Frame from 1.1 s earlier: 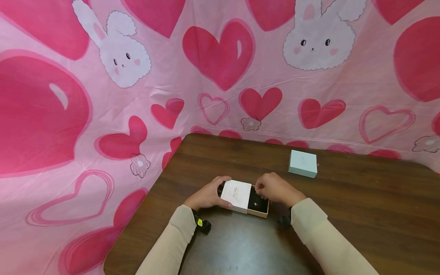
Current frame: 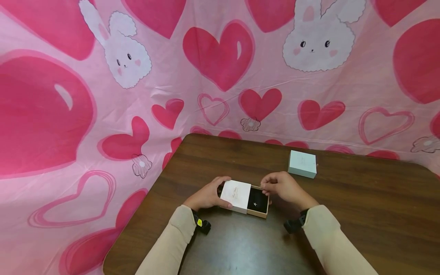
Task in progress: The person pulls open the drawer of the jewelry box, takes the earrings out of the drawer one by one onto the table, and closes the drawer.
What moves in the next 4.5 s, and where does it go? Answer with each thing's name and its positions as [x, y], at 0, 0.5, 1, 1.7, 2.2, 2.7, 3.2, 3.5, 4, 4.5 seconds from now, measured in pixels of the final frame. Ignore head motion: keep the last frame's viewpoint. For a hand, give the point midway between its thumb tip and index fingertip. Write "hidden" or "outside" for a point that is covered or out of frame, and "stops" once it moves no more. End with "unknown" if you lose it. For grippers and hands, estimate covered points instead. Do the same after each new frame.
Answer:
small silver earring: [263, 192] [266, 190] [271, 190] [280, 191] [284, 192] [288, 193] [289, 193] [290, 194] [290, 196] [289, 198]
right hand: [262, 188] [267, 185] [274, 182] [282, 184] [287, 184] [291, 185] [292, 186] [293, 187] [294, 189] [291, 193]

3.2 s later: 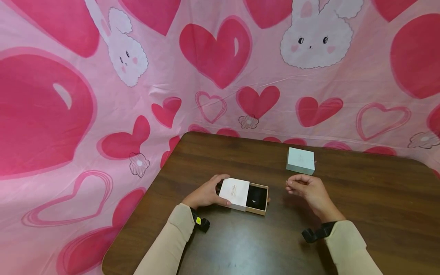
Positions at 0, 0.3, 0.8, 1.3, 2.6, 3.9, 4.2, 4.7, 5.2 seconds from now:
small silver earring: [287, 190] [289, 191] [289, 193] [288, 195] [284, 197] [281, 198] stops
right hand: [291, 183] [292, 184] [292, 186] [290, 190] [286, 195] [283, 198] stops

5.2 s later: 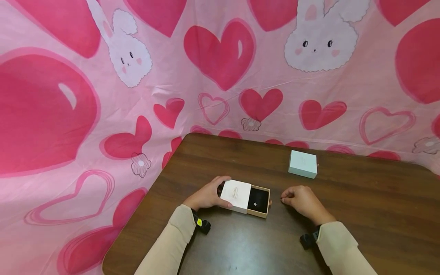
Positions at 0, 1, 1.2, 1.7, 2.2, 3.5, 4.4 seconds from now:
right hand: [283, 202] [284, 202] [285, 202] [286, 201] [286, 202] [287, 190] [277, 192]

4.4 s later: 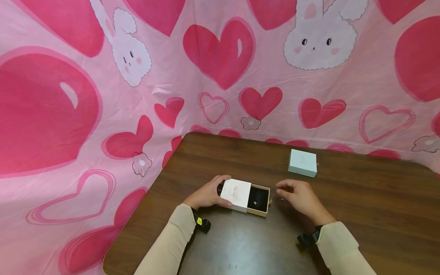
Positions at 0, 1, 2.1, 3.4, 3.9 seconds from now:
right hand: [277, 191] [267, 196] [259, 202] [255, 204] [255, 206]

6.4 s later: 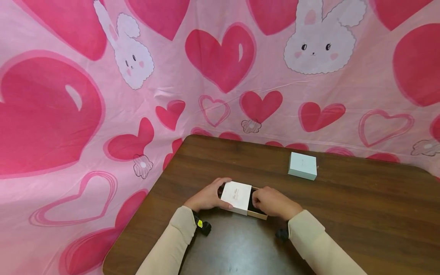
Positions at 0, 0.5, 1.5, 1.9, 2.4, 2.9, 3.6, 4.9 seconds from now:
small silver earring: hidden hidden [254, 200] [256, 201] [260, 201] [263, 201] [269, 202] [283, 207]
right hand: [257, 208] [256, 209] [254, 206] [256, 203] [260, 201] [262, 200] [269, 199] [284, 202]

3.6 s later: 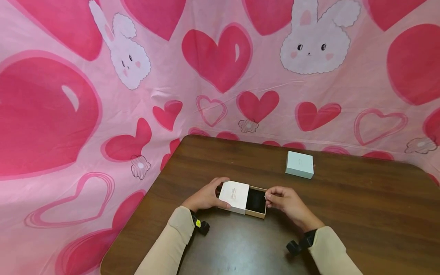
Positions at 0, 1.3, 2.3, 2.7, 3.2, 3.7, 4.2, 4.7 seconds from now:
small silver earring: [267, 201] [280, 205] [282, 209] [281, 210] stops
right hand: [267, 198] [282, 201] [283, 209] [282, 211] [282, 211] stops

